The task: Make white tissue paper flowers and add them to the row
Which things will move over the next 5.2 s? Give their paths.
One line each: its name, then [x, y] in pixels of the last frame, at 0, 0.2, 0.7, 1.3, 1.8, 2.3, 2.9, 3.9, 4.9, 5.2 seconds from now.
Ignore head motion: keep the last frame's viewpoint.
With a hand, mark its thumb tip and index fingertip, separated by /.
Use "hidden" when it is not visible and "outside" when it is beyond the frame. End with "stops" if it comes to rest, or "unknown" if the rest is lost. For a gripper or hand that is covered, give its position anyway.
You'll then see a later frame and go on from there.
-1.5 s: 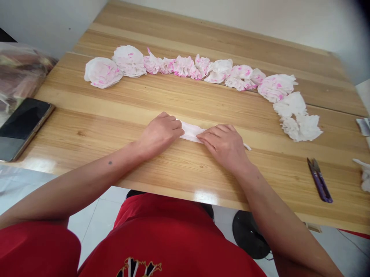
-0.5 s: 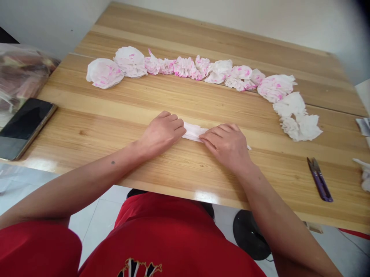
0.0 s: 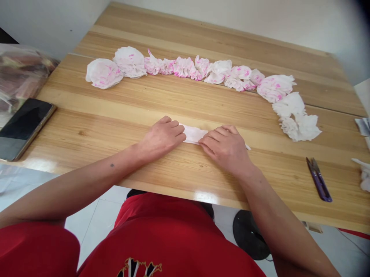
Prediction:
white pleated tissue paper: [193, 135] [192, 135] [189, 134] [189, 135] [191, 134] [190, 135] [191, 136] [191, 136] [190, 134] [191, 147]
left hand: [182, 135]/[175, 141] [182, 135]/[175, 141] [182, 138]/[182, 136] [182, 134]/[176, 137] [181, 134]/[175, 139] [184, 137]/[174, 141] [182, 137]/[174, 142] [181, 138]/[172, 145] [182, 137]/[178, 139] [182, 136]/[182, 141]
right hand: [204, 141]/[202, 146] [200, 141]/[198, 142] [196, 140]/[194, 140] [198, 139]/[194, 140] [200, 140]/[196, 143] [200, 142]/[197, 146] [200, 143]/[199, 148] [204, 145]/[200, 149] [202, 141]/[198, 143] [206, 140]/[203, 142]

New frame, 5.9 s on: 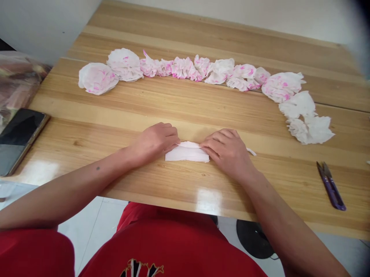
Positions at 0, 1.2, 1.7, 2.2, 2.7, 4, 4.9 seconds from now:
white pleated tissue paper: [187, 152] [187, 151] [187, 149] [190, 145] [191, 139] stops
left hand: [180, 143]/[175, 146] [168, 146]/[168, 152] [171, 143]/[167, 148] [173, 138]/[173, 140] [175, 136]/[180, 135] [177, 144]/[175, 144] [177, 145]/[173, 148]
right hand: [202, 146]/[202, 148] [211, 146]/[203, 151] [205, 146]/[203, 150] [211, 142]/[207, 146] [214, 139]/[207, 138] [210, 145]/[205, 146] [206, 146]/[205, 148]

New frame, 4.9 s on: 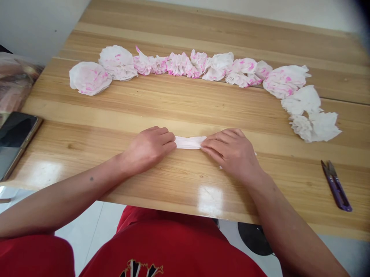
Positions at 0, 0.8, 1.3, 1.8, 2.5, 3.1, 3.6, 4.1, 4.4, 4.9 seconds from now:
left hand: [173, 146]/[169, 150] [175, 146]/[172, 148] [174, 148]/[172, 151] [174, 148]/[174, 150] [170, 140]/[175, 143] [170, 138]/[172, 143] [171, 141]/[168, 144] [171, 139]/[169, 143] [170, 140]/[167, 144] [170, 138]/[177, 133]
right hand: [204, 147]/[203, 148] [196, 143]/[196, 147] [206, 147]/[199, 149] [209, 145]/[202, 148] [209, 144]/[205, 147] [208, 144]/[199, 146] [204, 147]/[200, 147] [205, 146]/[202, 148] [206, 144]/[204, 149] [207, 144]/[200, 141]

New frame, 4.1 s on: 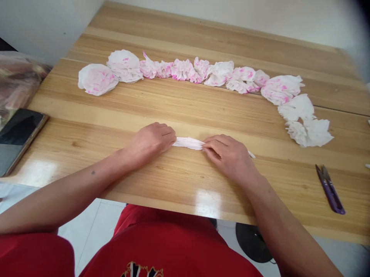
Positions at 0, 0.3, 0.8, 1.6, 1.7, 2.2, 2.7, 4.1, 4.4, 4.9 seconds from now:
white pleated tissue paper: [188, 143] [188, 142] [188, 142] [187, 144] [188, 144] [190, 143] [186, 132] [186, 118] [189, 123] [185, 125]
white twisted paper tie: [251, 154] [251, 154] [251, 154] [251, 154] [251, 154] [251, 154] [251, 154] [237, 148] [222, 128] [189, 125]
left hand: [174, 140]/[171, 144] [173, 141]/[170, 145] [173, 139]/[180, 135] [187, 153]/[189, 133] [188, 152]/[188, 136] [185, 145]/[184, 140] [182, 133]/[181, 135] [182, 120]/[180, 124] [187, 126]/[185, 129] [188, 125]/[183, 131]
right hand: [206, 148]/[204, 149] [207, 146]/[205, 150] [208, 146]/[202, 143] [206, 145]/[202, 146] [206, 145]/[202, 147] [207, 146]/[202, 148] [258, 128]/[245, 123] [245, 147]/[243, 151] [222, 127]/[223, 132] [188, 123]/[186, 126]

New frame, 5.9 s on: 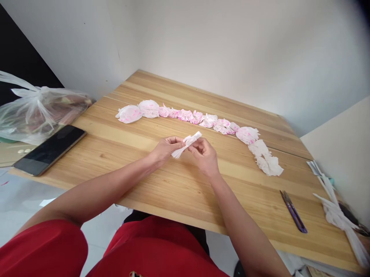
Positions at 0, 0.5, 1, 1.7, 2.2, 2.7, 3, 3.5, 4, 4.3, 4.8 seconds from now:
white pleated tissue paper: [187, 145] [187, 143] [189, 142] [188, 144] [190, 146] [191, 145] [193, 147] [191, 146] [193, 150] [195, 152] [190, 148]
white twisted paper tie: [187, 140] [188, 144] [187, 146] [188, 144] [189, 149] [189, 148] [190, 149] [191, 148] [193, 152] [192, 153] [191, 148]
left hand: [188, 143]/[183, 144] [189, 145]/[186, 147] [184, 145]/[186, 145] [188, 143]/[186, 143] [182, 147]/[187, 148] [184, 148]/[187, 149] [185, 148]/[190, 146] [191, 147]/[191, 143] [193, 151]/[195, 149] [194, 153]/[192, 153] [191, 149]/[189, 148]
right hand: [189, 146]/[191, 141] [190, 149]/[185, 143] [188, 150]/[187, 151] [190, 149]/[184, 146] [187, 153]/[186, 157] [186, 150]/[185, 157] [188, 150]/[188, 155] [191, 149]/[191, 152] [192, 153]/[194, 156] [191, 154]/[192, 155] [188, 153]/[187, 152]

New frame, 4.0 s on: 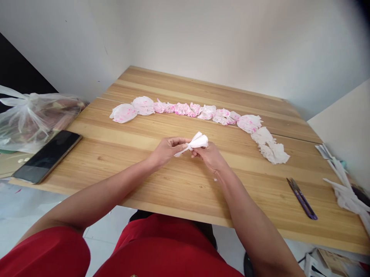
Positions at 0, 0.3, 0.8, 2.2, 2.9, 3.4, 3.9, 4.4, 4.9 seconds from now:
white pleated tissue paper: [191, 145] [193, 146] [188, 143] [196, 147] [188, 143] [183, 138] [187, 142] [186, 141] [183, 142]
white twisted paper tie: [190, 146] [189, 147] [187, 143] [196, 147] [188, 143] [183, 138] [189, 143] [187, 143] [183, 141]
left hand: [191, 146]/[193, 143] [192, 148]/[191, 147] [188, 143]/[187, 143] [196, 152]/[201, 149] [191, 147]/[193, 149] [187, 140]/[190, 145] [190, 145]/[188, 150] [185, 142]/[183, 149] [187, 143]/[184, 152]
right hand: [190, 147]/[193, 150] [190, 148]/[191, 150] [186, 148]/[185, 147] [192, 148]/[190, 153] [185, 150]/[185, 150] [199, 143]/[194, 141] [188, 149]/[184, 138] [190, 147]/[183, 138] [193, 144]/[186, 149]

